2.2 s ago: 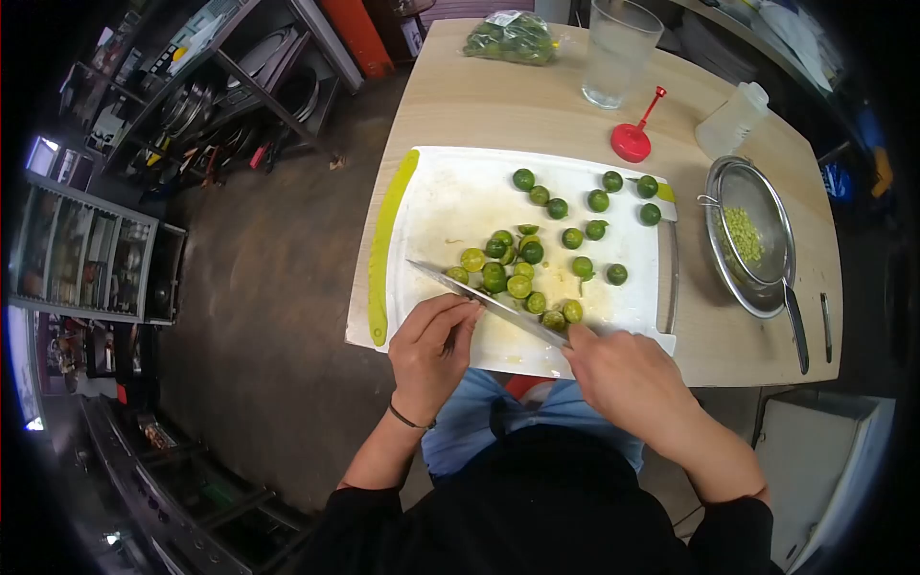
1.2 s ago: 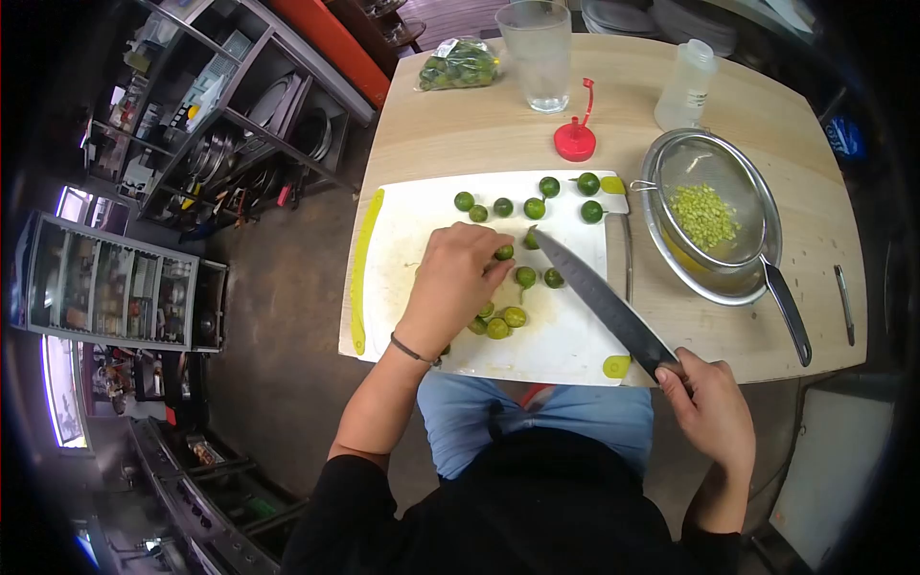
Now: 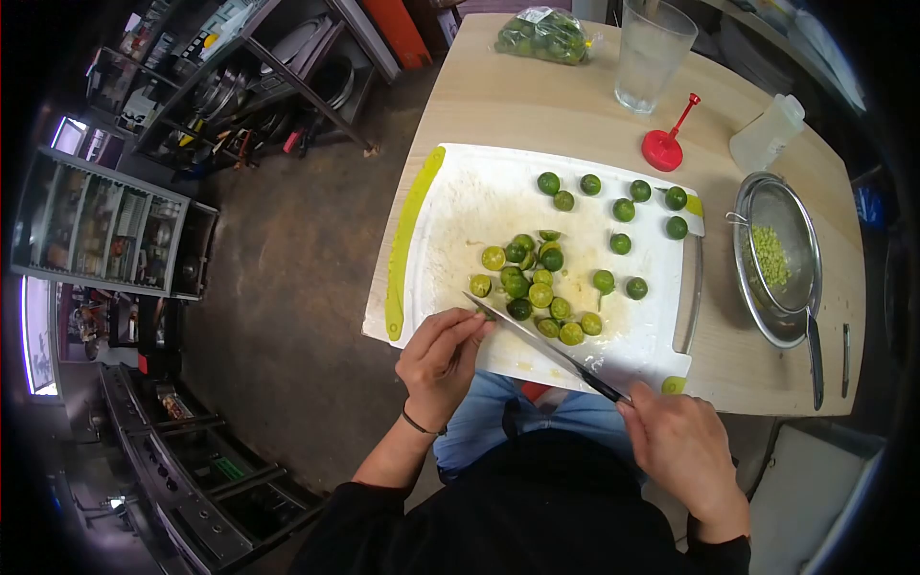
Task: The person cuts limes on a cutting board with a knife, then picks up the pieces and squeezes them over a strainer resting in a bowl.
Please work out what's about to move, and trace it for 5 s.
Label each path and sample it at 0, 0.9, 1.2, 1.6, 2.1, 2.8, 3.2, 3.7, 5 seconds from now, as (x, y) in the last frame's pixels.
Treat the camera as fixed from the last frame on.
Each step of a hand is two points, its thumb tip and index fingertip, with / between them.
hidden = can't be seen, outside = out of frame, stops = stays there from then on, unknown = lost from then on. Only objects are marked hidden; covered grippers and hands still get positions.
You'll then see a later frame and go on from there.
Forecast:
chef's knife with black handle: (558, 355) (502, 315) (544, 307) (680, 298) (577, 354) (536, 347) (522, 343) (536, 326) (554, 342)
small green lime with stem: (604, 282) (604, 282) (604, 282) (602, 284) (446, 318) (477, 316) (476, 319) (483, 312) hidden
small green lime: (637, 287) (637, 287) (637, 287) (637, 287) (637, 287) (637, 287) (637, 287) (637, 287) (479, 316)
left hand: (485, 321)/(478, 311) (480, 322)/(480, 315) (484, 318)/(481, 309) (605, 294)/(617, 266) (470, 318)/(453, 310) (475, 324)/(469, 312) (473, 325)/(468, 317) (480, 314)/(475, 312) (486, 327)/(473, 312)
right hand: (627, 406)/(642, 407) (552, 351)/(568, 352) (599, 349)/(610, 351) (705, 358)/(709, 371) (636, 404)/(645, 398) (593, 400)/(607, 399) (584, 395)/(599, 397) (595, 366)/(605, 365) (608, 390)/(622, 393)

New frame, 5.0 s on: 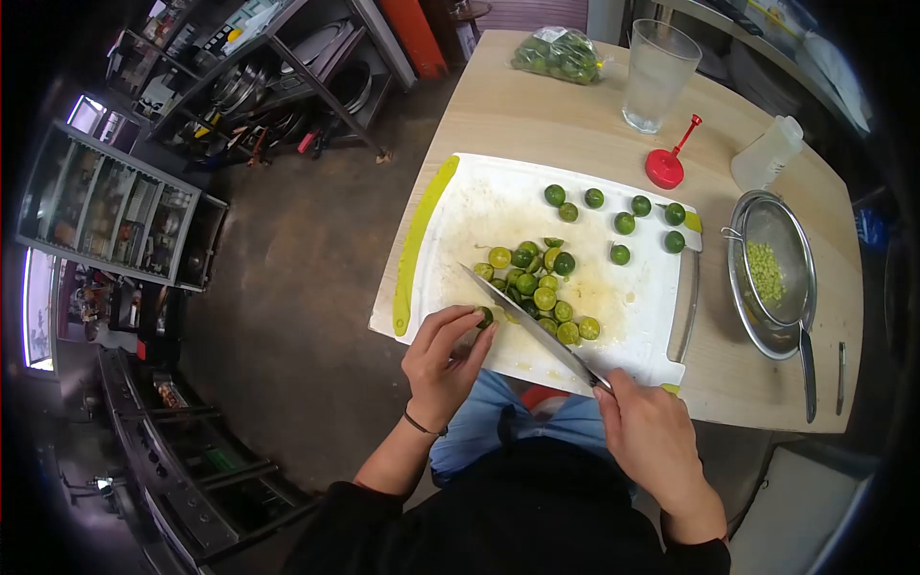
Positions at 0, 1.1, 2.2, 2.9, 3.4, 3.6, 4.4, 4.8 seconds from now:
chef's knife with black handle: (553, 344) (522, 339) (606, 359) (548, 355) (526, 341) (491, 312) (609, 349) (638, 359)
small green lime: (620, 254) (620, 254) (510, 263) (481, 311) (482, 314) (483, 315) hidden hidden
left hand: (489, 327)/(478, 311) (478, 324)/(477, 315) (523, 276)/(517, 244) (479, 323)/(476, 309) (480, 317)/(476, 307) (481, 321)/(477, 311) (498, 296)/(495, 285) (571, 191)/(571, 179)
right hand: (603, 391)/(616, 395) (581, 382)/(583, 375) (659, 412)/(665, 411) (602, 410)/(618, 410) (577, 394)/(592, 397) (541, 358)/(546, 353) (655, 412)/(663, 417) (675, 414)/(679, 417)

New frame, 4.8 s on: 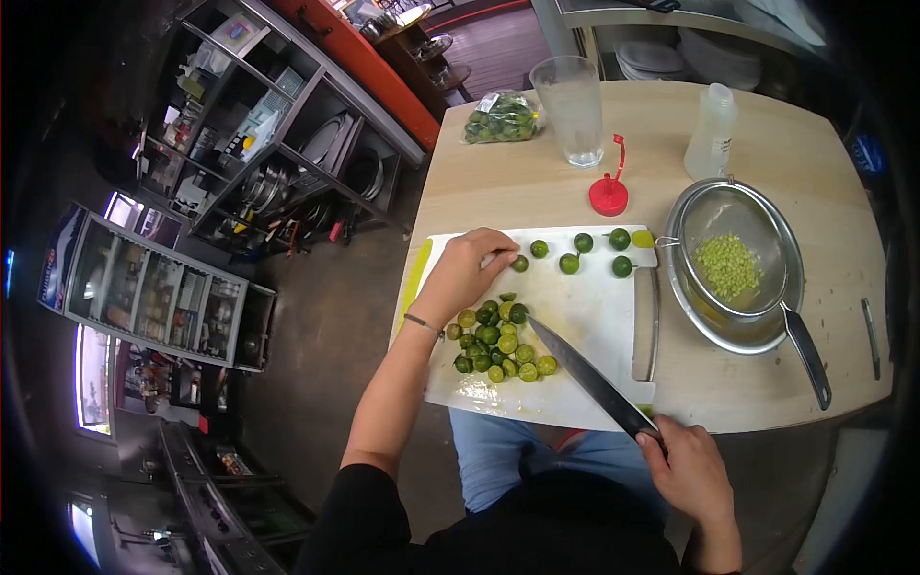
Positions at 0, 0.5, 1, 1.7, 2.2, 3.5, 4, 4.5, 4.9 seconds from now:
chef's knife with black handle: (597, 385) (520, 423) (521, 391) (505, 395) (466, 367) (529, 424) (505, 391) (492, 392) (455, 368)
small green lime: (502, 253) (457, 312) (451, 371) (457, 366) (461, 368) hidden hidden hidden hidden
small green lime: (539, 249) (539, 249) (539, 249) (539, 249) (539, 249) (453, 345) (451, 368) stops
small green lime: (519, 263) (509, 282) stops
left hand: (510, 249)/(510, 239) (459, 322)/(457, 293) (454, 381)/(445, 358) (457, 370)/(448, 364) (455, 369)/(447, 364) (461, 357)/(446, 328) (453, 375)/(439, 365) (449, 372)/(442, 367) (451, 374)/(445, 371)
right hand: (642, 433)/(652, 435) (572, 457)/(586, 451) (564, 432)/(579, 430) (550, 436)/(567, 439) (517, 402)/(518, 394) (582, 456)/(601, 455) (548, 433)/(565, 431) (534, 434)/(552, 435) (490, 393)/(504, 393)

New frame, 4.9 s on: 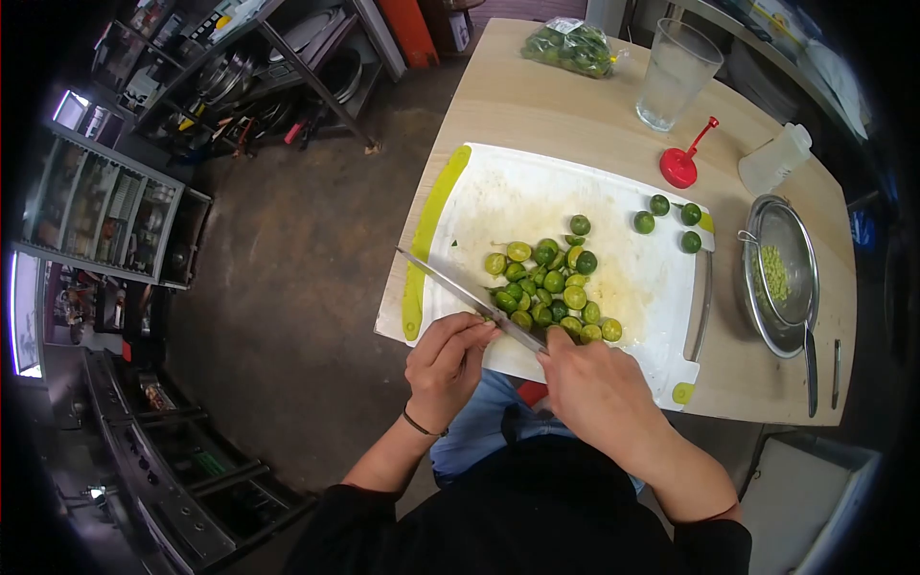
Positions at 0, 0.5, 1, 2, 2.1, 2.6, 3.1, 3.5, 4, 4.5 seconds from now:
chef's knife with black handle: (500, 319) (657, 350) (649, 382) (553, 364) (552, 363) (491, 318) (561, 368) (681, 350) (608, 390) (554, 355)
small green lime: (644, 223) (644, 223) (640, 225) (489, 328) (489, 327) (487, 329) (487, 327) hidden hidden hidden
small green lime: (660, 206) (660, 206) (660, 206) (660, 206) (660, 206) (660, 206) (660, 206) (660, 206) (617, 149) (492, 326)
left hand: (489, 326)/(487, 322) (538, 281)/(540, 265) (641, 242)/(647, 219) (495, 335)/(488, 326) (494, 333)/(489, 326) (492, 328)/(488, 325) (494, 327)/(488, 321) (606, 209)/(604, 183) (620, 158)/(626, 141) (495, 338)/(484, 326)
right hand: (549, 358)/(563, 358) (685, 406)/(691, 407) (694, 431)/(701, 431) (613, 420)/(627, 415) (613, 422)/(627, 417) (537, 352)/(554, 352) (609, 411)/(624, 409) (705, 405)/(706, 408) (659, 434)/(668, 426) (606, 397)/(619, 393)

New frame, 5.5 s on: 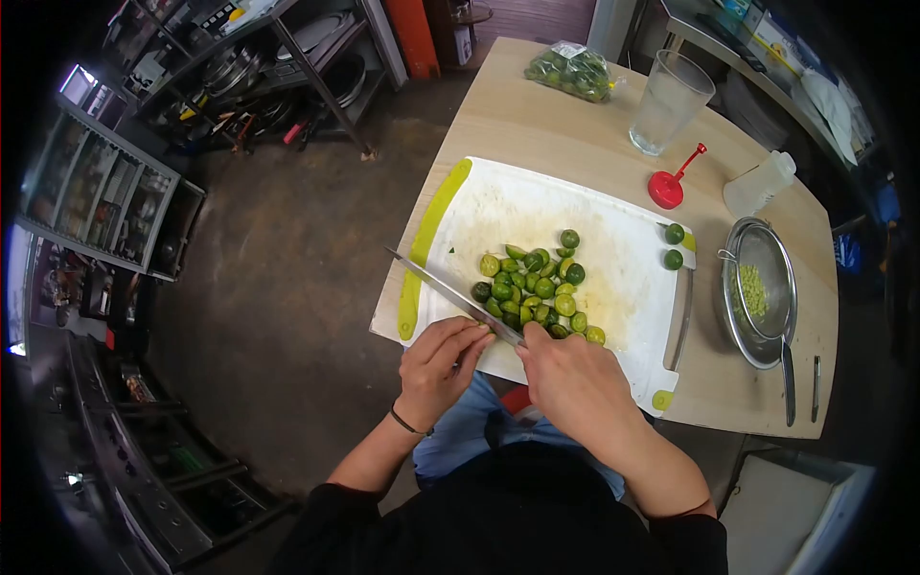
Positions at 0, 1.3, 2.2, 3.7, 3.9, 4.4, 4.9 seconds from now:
chef's knife with black handle: (484, 316) (653, 418) (544, 358) (663, 376) (662, 395) (623, 413) (542, 377)
small green lime: (674, 233) (678, 207) (483, 322) hidden hidden hidden hidden
small green lime: (673, 259) (673, 259) (673, 259) (673, 259) (673, 259) (619, 285) (465, 326)
left hand: (483, 334)/(481, 323) (687, 225)/(695, 197) (485, 331)/(478, 317) (536, 269)/(536, 250) (676, 268)/(684, 244) (621, 299)/(629, 263) (474, 332)/(459, 317)
right hand: (527, 351)/(543, 350) (665, 449)/(672, 446) (593, 402)/(609, 404) (666, 420)/(670, 420) (672, 435)/(676, 437) (643, 447)/(649, 443) (585, 415)/(597, 410)

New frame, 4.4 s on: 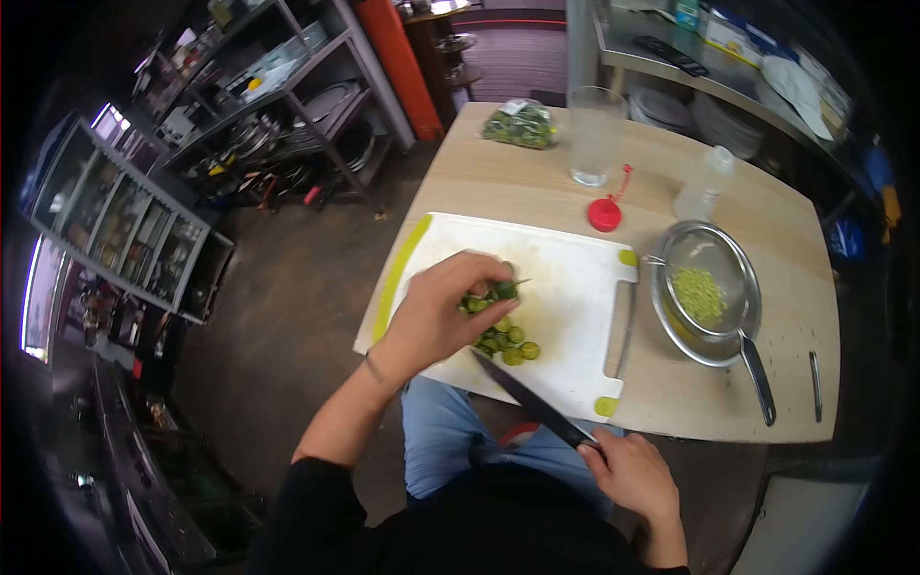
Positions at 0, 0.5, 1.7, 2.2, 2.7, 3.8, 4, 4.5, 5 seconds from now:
chef's knife with black handle: (536, 405) (464, 371) (446, 354) (493, 295) (520, 242) (542, 249) stops
small green lime: (503, 290) (418, 341) (422, 345) (424, 344) (434, 348) (759, 247) (730, 254) (719, 258) (724, 262)
left hand: (510, 302)/(506, 271) (427, 347)/(411, 333) (427, 347)/(421, 338) (431, 351)/(420, 342) (441, 355)/(435, 337) (749, 268)/(763, 227) (727, 267)/(737, 236) (717, 267)/(715, 250) (697, 261)/(709, 253)
right hand: (582, 449)/(595, 447) (516, 414)/(530, 411) (493, 389)/(509, 389) (545, 329)/(554, 316) (533, 251)/(533, 243) (760, 255)/(761, 229) (737, 265)/(728, 244) (734, 273)/(726, 264) (728, 271)/(722, 254)

